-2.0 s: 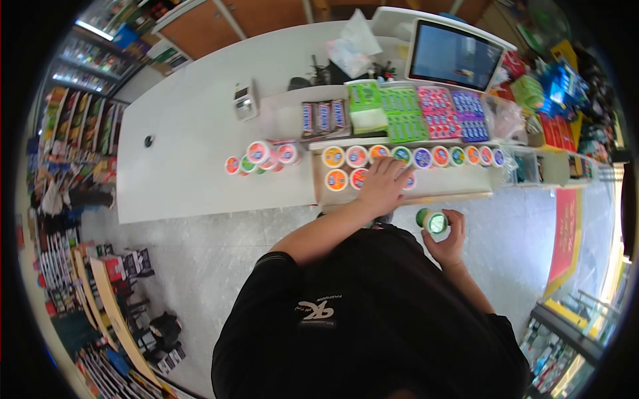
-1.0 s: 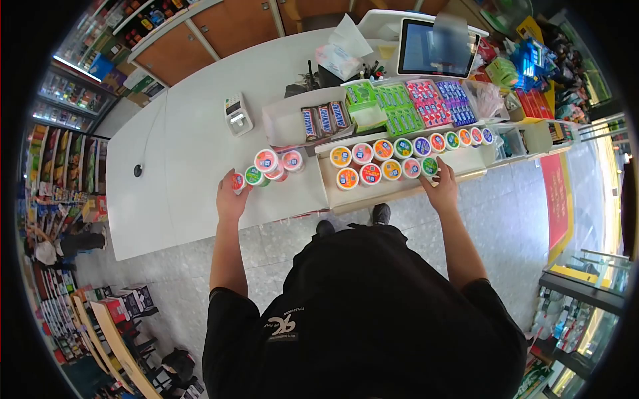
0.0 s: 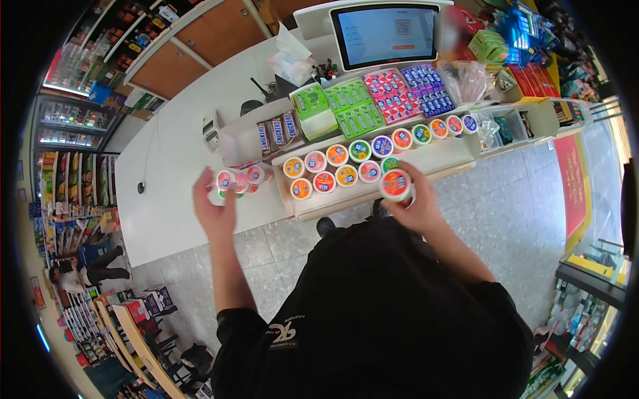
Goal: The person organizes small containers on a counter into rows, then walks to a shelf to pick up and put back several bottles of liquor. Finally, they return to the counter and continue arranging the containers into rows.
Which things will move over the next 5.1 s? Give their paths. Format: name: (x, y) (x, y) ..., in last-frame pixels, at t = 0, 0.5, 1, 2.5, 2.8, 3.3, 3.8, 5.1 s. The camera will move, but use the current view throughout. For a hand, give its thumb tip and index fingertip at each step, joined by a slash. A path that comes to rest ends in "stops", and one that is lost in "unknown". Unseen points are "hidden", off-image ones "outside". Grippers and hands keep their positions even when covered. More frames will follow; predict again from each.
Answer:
red gum container: (396, 185) (414, 164) stops
pink gum container: (228, 181) (230, 180) (225, 185) (434, 156) stops
green gum container: (226, 194) hidden hidden (228, 191) (226, 207) (269, 219) (419, 188) (447, 151)
red gum container: (241, 185) (241, 185) (241, 185) (241, 185) (241, 185) (241, 185) (241, 185) (360, 182)
left hand: (232, 183)/(209, 169) (246, 186)/(221, 161) (237, 189)/(215, 176) (236, 198)/(220, 178) (233, 212)/(218, 197) (279, 229)/(265, 208) (285, 195)/(276, 180) (374, 196)/(350, 160)
right hand: (386, 202)/(400, 168) (412, 175)/(415, 151) (421, 174)/(429, 152) (436, 175)/(448, 148) (438, 179)/(452, 156) (424, 175)/(430, 158) (408, 206)/(421, 161) (454, 170)/(464, 145)

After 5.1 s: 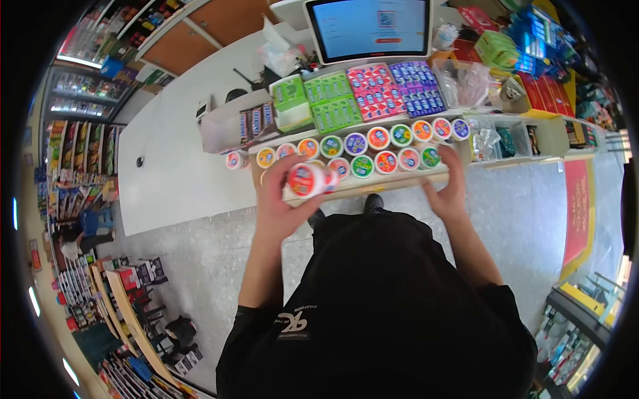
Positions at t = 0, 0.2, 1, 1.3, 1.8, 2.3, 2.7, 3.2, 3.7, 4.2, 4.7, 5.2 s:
red gum container: (309, 181) (378, 193) (452, 156) (450, 155) (447, 149) stops
pink gum container: (235, 161) (235, 161) (235, 161) (235, 161) (220, 189) (434, 192) (487, 177) (468, 157) (466, 154) (465, 150) (465, 150) hidden
left hand: (321, 197)/(297, 158) (392, 209)/(379, 166) (304, 193)/(302, 186) (226, 176)/(216, 170) (226, 188)/(217, 182) (409, 226)/(412, 179) (307, 187)/(298, 165) (316, 186)/(294, 153) (315, 187)/(295, 152) (321, 188)/(295, 155) (415, 175)/(432, 154) (406, 161)/(424, 146)
right hand: (427, 178)/(440, 151) (374, 220)/(376, 185) (442, 164)/(454, 146) (447, 168)/(456, 144) (453, 187)/(464, 170) (425, 201)/(438, 172) (476, 183)/(494, 162) (462, 168)/(467, 142) (461, 165)/(467, 149) (462, 162)/(465, 148) (460, 164)/(466, 143) (448, 143)/(449, 122)

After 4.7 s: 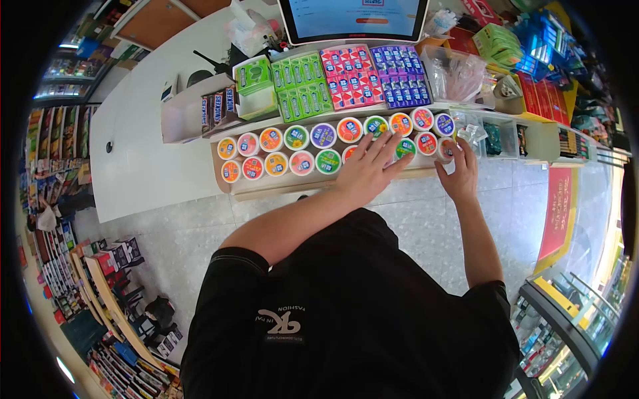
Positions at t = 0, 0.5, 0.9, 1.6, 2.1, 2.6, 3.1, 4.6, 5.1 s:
left hand: (388, 174)/(409, 154) (379, 158)/(400, 143) (347, 184)/(355, 156) (262, 268)/(258, 265) (241, 298)/(246, 299) (233, 291)/(234, 291) (213, 302)/(217, 301) (172, 297)/(173, 296) (116, 268)/(118, 268)
right hand: (440, 164)/(450, 143) (428, 141)/(433, 119) (421, 144)/(427, 126) (324, 242)/(330, 240) (328, 236)/(335, 233) (270, 236)/(277, 233) (187, 234)/(191, 230) (134, 228)/(137, 224) (98, 232)/(101, 230)

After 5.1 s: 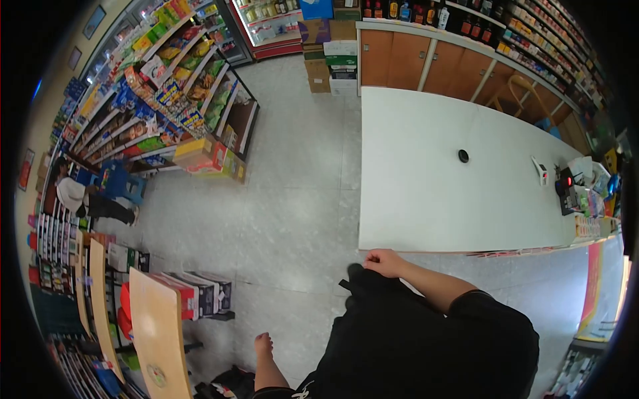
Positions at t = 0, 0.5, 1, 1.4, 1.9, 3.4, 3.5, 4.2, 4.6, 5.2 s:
left hand: (267, 333)/(267, 333) (240, 286)/(240, 286) (246, 209)/(247, 211) (254, 127)/(252, 130) (291, 98)/(289, 102) (353, 70)/(351, 74) (371, 66)/(369, 70) (381, 64)/(380, 67) (384, 68)/(376, 74) (388, 81)/(385, 92)
right hand: (363, 263)/(366, 262) (303, 174)/(311, 174) (307, 168)/(313, 171) (335, 107)/(340, 113) (354, 67)/(358, 71) (431, 114)/(431, 116) (444, 111)/(444, 114) (435, 96)/(434, 100) (438, 91)/(439, 96) (477, 90)/(476, 93)

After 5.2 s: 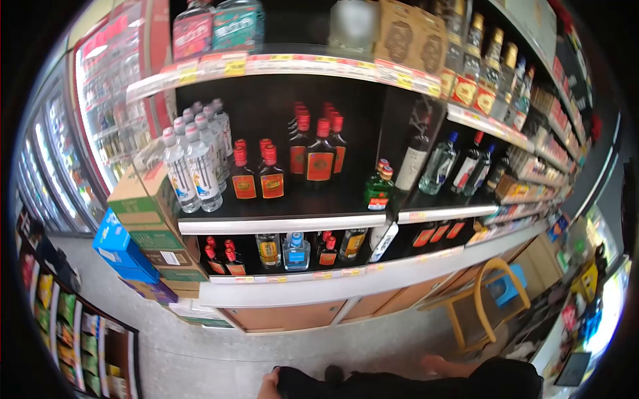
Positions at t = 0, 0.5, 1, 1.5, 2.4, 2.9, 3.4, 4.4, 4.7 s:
left hand: (276, 365)/(275, 374) (297, 374)/(291, 385) (294, 365)/(299, 372) (300, 372)/(306, 380) outside (287, 342)/(285, 343) (379, 298)/(380, 290) (388, 283)/(392, 281) (380, 272)/(387, 267)
right hand: (424, 368)/(422, 367) (419, 364)/(419, 365) (429, 373)/(429, 375) (424, 376)/(423, 376) (403, 372)/(401, 371) (396, 294)/(397, 293) (385, 259)/(394, 236) (381, 242)/(398, 222) (382, 243)/(397, 217)

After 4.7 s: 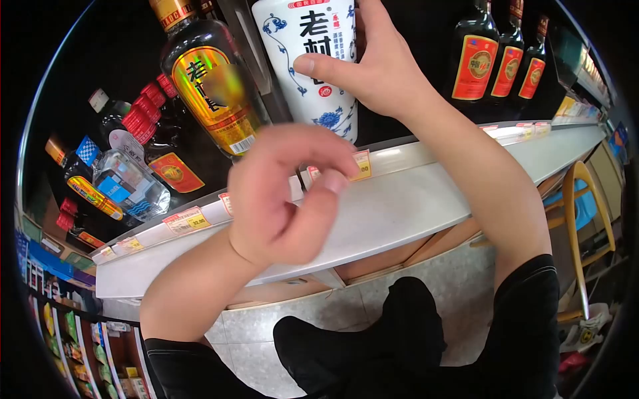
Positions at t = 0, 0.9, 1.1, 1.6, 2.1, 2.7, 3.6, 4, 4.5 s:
white liquor bottle with blue flowers: (315, 65) (337, 61) (353, 51) (375, 43) (381, 38) (381, 21) outside stops
left hand: (324, 183)/(339, 151) (290, 146)/(295, 110) (297, 156)/(304, 128) (312, 165)/(318, 138) (323, 172)/(332, 142) (342, 186)/(351, 165) (350, 202)/(363, 179) (349, 204)/(362, 184) (343, 196)/(359, 174)
right hand: (303, 61)/outside (327, 53)/outside (349, 39)/outside (371, 22)/outside (380, 24)/outside (371, 39)/outside (357, 31)/outside outside outside

